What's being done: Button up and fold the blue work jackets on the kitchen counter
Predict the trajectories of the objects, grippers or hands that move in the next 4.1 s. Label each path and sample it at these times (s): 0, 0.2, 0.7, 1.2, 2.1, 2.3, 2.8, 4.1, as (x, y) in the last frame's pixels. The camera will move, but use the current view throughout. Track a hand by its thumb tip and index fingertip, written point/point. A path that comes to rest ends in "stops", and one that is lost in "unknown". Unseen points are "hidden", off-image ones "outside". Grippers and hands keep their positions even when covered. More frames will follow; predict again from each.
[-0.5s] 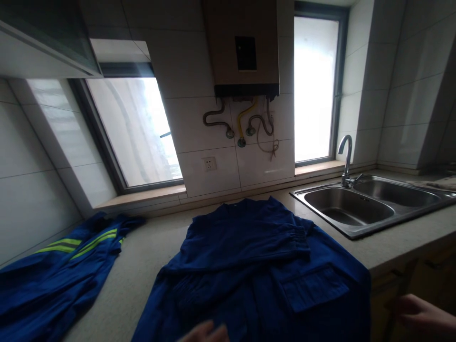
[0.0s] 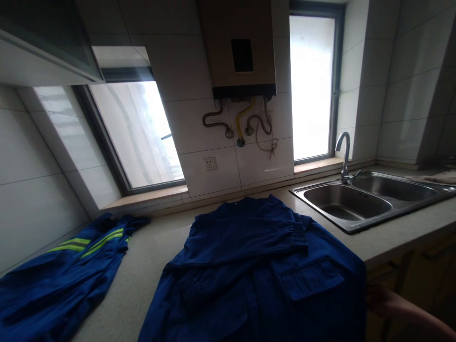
blue work jacket with pockets: (254, 269) (255, 270) (255, 270) (254, 271) (252, 258) (251, 258) (251, 258) (252, 264)

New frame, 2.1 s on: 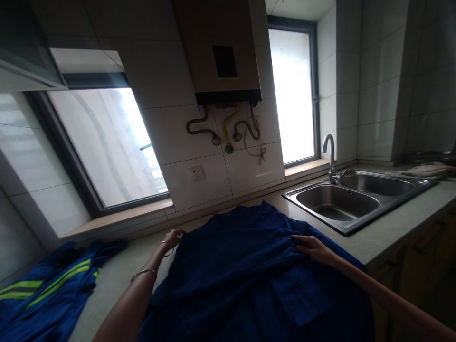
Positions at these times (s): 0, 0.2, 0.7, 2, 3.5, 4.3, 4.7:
blue work jacket with pockets: (249, 278) (248, 278) (248, 278) (250, 286) (239, 288) (240, 273) (240, 266)

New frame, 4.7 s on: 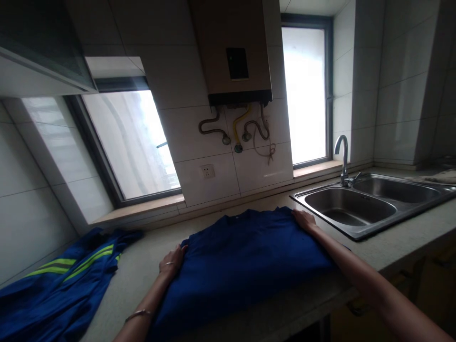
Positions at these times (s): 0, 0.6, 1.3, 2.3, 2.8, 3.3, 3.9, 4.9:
blue work jacket with pockets: (246, 261) (246, 264) (246, 264) hidden (330, 240) (345, 249) (345, 246) (358, 244)
left hand: (186, 244)/(183, 249) (229, 251)/(224, 239) (196, 255)/(199, 245) outside/(207, 278) (202, 267)/(210, 248) (204, 266)/(208, 261) (202, 267)/(208, 261) (174, 277)/(177, 264)
right hand: (292, 212)/(294, 214) (253, 239)/(249, 226) (288, 224)/(283, 219) unknown

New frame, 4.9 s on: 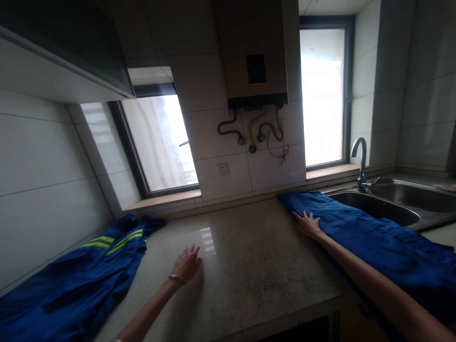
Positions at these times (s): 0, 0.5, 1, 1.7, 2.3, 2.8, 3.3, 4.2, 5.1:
blue work jacket with yellow stripes: (100, 282) (120, 288) (141, 294) (227, 279) (249, 290) (257, 291) (263, 297) (245, 290) (240, 287)
right hand: (297, 223)/(295, 212) (302, 222)/(299, 211) (291, 228)/(285, 215) (268, 236)/(268, 229) (277, 231)/(275, 229) (281, 228)/(279, 233) (278, 244)/(276, 243) (308, 189)/(301, 190) (253, 245)/(253, 236)

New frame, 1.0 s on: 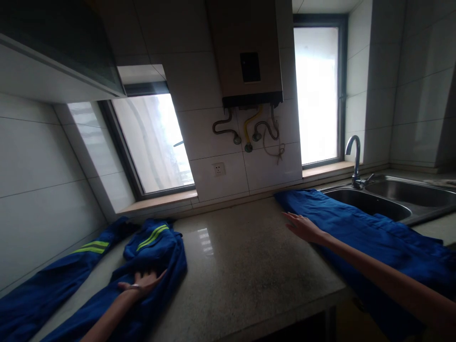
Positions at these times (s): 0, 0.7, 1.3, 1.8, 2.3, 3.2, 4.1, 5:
blue work jacket with yellow stripes: (135, 299) (224, 280) (246, 290) (254, 291) (260, 297) (241, 291) (237, 288) hidden
left hand: (167, 278)/(163, 273) (259, 259)/(246, 252) (250, 261)/(247, 257) unknown
right hand: (287, 226)/(282, 214) (265, 235)/(264, 228) (273, 230)/(271, 228) (278, 227)/(275, 232) (274, 242)/(272, 242) (303, 187)/(297, 188) (250, 244)/(250, 235) (243, 249)/(246, 231)

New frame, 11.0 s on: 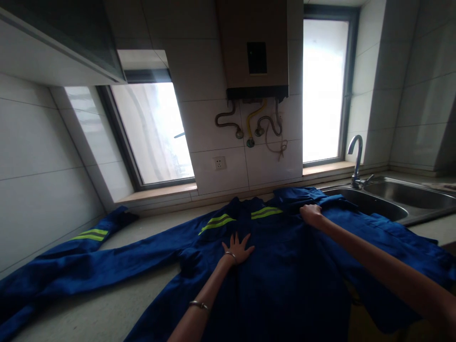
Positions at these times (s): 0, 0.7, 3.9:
blue work jacket with yellow stripes: hidden (254, 276) (248, 262)
left hand: (254, 245)/(248, 234) (248, 232)/(244, 226) (189, 237)/(186, 228)

